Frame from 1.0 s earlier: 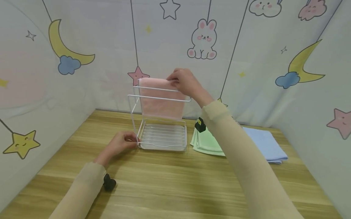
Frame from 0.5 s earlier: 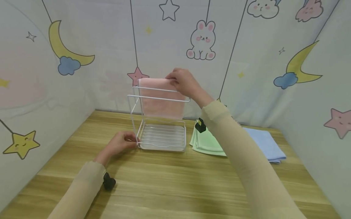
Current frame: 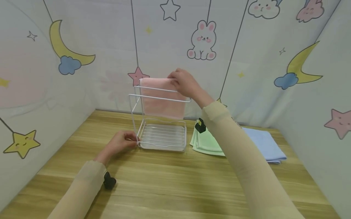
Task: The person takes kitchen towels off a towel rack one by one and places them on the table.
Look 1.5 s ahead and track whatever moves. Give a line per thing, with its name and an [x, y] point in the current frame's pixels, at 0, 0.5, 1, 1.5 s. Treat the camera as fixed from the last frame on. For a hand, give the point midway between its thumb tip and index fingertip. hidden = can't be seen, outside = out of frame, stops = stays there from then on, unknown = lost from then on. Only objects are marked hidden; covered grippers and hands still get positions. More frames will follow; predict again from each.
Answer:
pink towel: [163, 98] [163, 95] [168, 73] [184, 44]
right hand: [167, 81] [167, 77] [173, 51] [194, 12]

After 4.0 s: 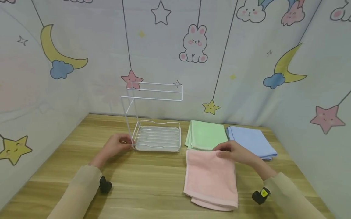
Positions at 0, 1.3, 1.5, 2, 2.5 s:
right hand: [211, 152] [219, 156] stops

